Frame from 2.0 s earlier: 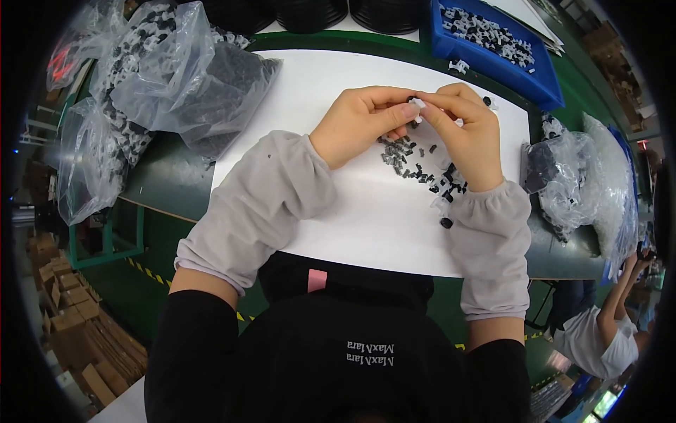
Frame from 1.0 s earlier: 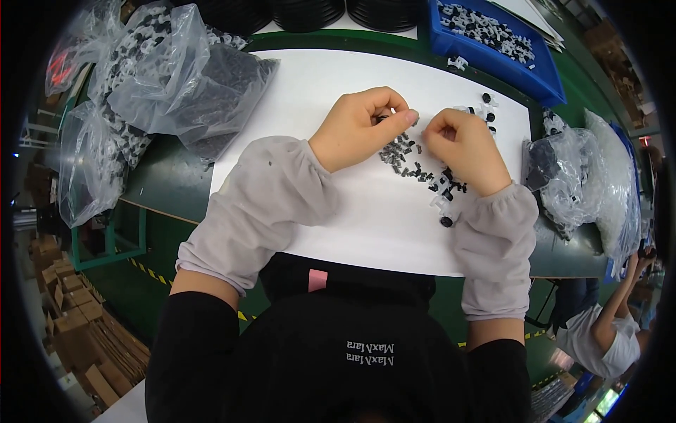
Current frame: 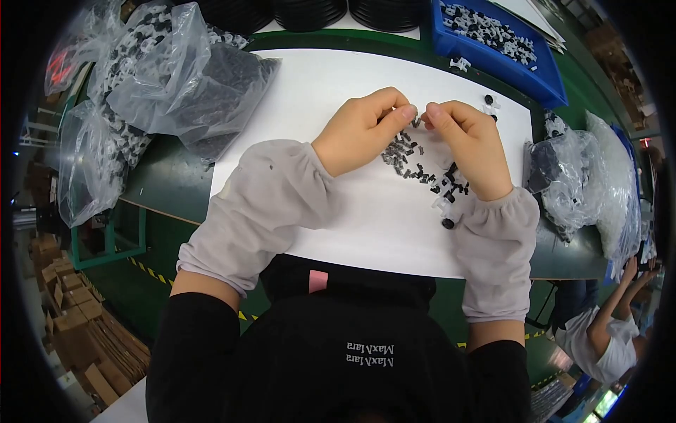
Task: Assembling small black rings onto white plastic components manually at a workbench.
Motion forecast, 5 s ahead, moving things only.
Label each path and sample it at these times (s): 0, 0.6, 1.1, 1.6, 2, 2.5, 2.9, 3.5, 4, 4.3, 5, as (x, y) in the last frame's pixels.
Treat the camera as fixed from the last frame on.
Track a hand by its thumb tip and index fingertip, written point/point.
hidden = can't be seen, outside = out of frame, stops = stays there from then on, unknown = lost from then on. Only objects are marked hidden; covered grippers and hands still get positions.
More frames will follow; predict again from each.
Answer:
white plastic component with black ring: hidden hidden hidden hidden (418, 111) (417, 105) (416, 105) (411, 94) (410, 93) (406, 90) (405, 98)
left hand: (411, 114)/(404, 123) (412, 108)/(413, 120) (414, 110)/(415, 124) (411, 105)/(409, 132) (405, 100)/(415, 104) (400, 90)/(415, 101) (400, 89)/(416, 106) (394, 88)/(409, 96) (407, 103)/(408, 100) (400, 88)/(401, 100) (394, 91)/(403, 107)
right hand: (428, 117)/(426, 124) (429, 112)/(422, 119) (428, 112)/(421, 117) (443, 110)/(443, 108) (432, 117)/(432, 113) (434, 118)/(433, 108) (434, 118)/(432, 106) (417, 133)/(413, 94) (434, 133)/(414, 101) (433, 145)/(432, 136) (428, 152)/(424, 146)

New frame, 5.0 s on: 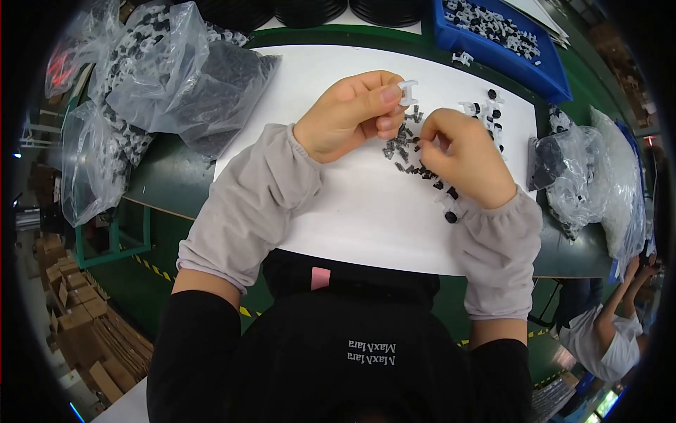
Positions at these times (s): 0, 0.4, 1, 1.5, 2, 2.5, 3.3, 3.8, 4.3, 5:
white plastic component with black ring: (407, 92) (415, 99) (422, 103) (417, 91) (471, 49) hidden hidden hidden hidden hidden
white plastic component with black ring: hidden hidden hidden hidden (472, 111) (473, 111) (419, 98) (410, 89) (420, 96) (412, 82)
left hand: (396, 85)/(405, 101) (403, 96)/(415, 108) (418, 120)/(415, 104) (406, 102)/(407, 90) (401, 78)/(407, 75) (402, 85)/(408, 88) (408, 84)/(413, 89) (396, 76)/(403, 84) (406, 86)/(420, 100) (394, 76)/(411, 91)
right hand: (431, 147)/(428, 142) (445, 112)/(442, 99) (427, 120)/(429, 109) (431, 111)/(424, 97) (486, 60)/(474, 52) (478, 109)/(485, 101) (440, 128)/(444, 125) (432, 113)/(435, 104) (430, 109)/(430, 99) (414, 130)/(409, 92)

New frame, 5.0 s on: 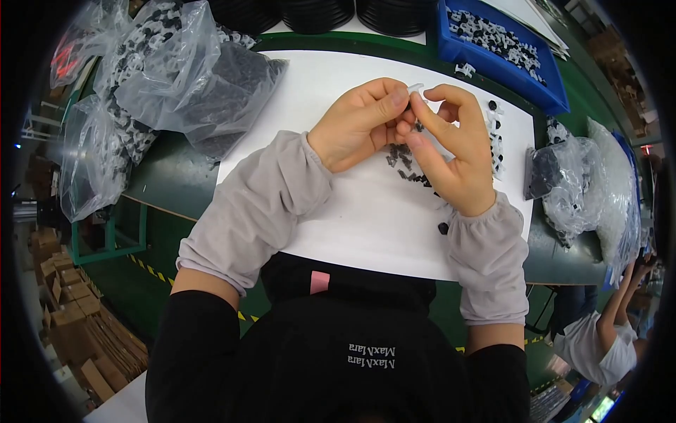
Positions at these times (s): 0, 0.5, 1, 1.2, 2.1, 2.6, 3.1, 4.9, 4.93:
white plastic component with black ring: (414, 92) (408, 91) (407, 88) (409, 90) (401, 84) (403, 84) (416, 102) hidden hidden
left hand: (398, 86)/(413, 101) (404, 87)/(405, 109) (396, 82)/(401, 106) (400, 86)/(403, 108) (393, 84)/(405, 95) (391, 79)/(403, 93) (408, 106)/(414, 112) (416, 118)/(411, 109) (415, 115)/(410, 106)
right hand: (415, 139)/(412, 102) (449, 131)/(442, 113) (434, 169)/(432, 164) (431, 171)/(428, 165) (456, 114)/(457, 109) (429, 107)/(430, 100) (432, 119)/(431, 112) (435, 221)/(449, 182) (425, 236)/(434, 201)

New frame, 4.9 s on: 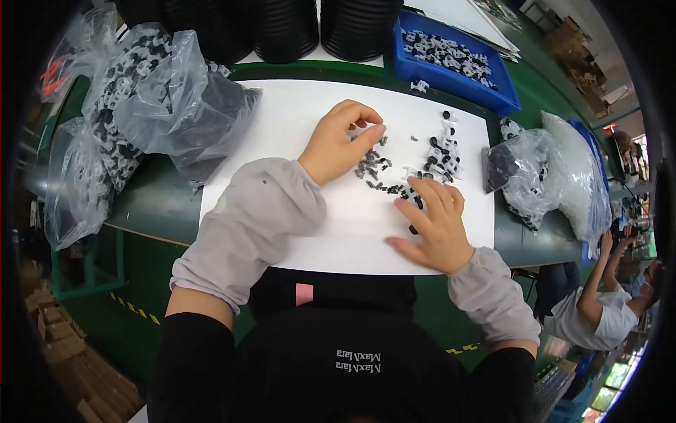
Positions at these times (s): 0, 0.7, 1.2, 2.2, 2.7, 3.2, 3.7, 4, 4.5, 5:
white plastic component with black ring: hidden hidden hidden (406, 125) (402, 121) hidden hidden hidden (375, 121) (393, 126)
bunch of black-and-white plastic components: (417, 197) (430, 132) stops
left hand: (380, 131)/(376, 124) (366, 111)/(363, 108) (375, 121)/(374, 112) (365, 114)/(364, 109) (376, 125)/(378, 121) (361, 105)/(368, 112) (384, 141)/(385, 132) (382, 142)/(382, 137) (372, 118)/(381, 121) (382, 125)/(390, 129)
right hand: (399, 238)/(403, 204) (421, 86)/(430, 79) (410, 114)/(413, 106) (413, 132)/(414, 116) (400, 133)/(403, 121) (396, 140)/(398, 136) (398, 128)/(394, 137) (398, 129)/(395, 140) (410, 126)/(411, 118) (395, 141)/(398, 131)

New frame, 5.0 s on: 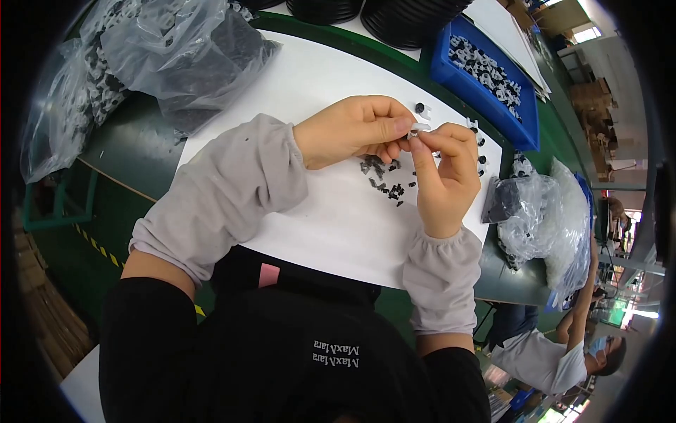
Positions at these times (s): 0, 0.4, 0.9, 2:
white plastic component with black ring: (417, 129) (414, 116) (408, 111) (401, 101)
left hand: (407, 124)/(412, 130) (403, 115)/(407, 123) (404, 111)/(403, 124) (392, 91)/(397, 110)
right hand: (414, 146)/(423, 136) (404, 153)/(411, 125) (438, 145)/(442, 122) (397, 172)/(400, 168)

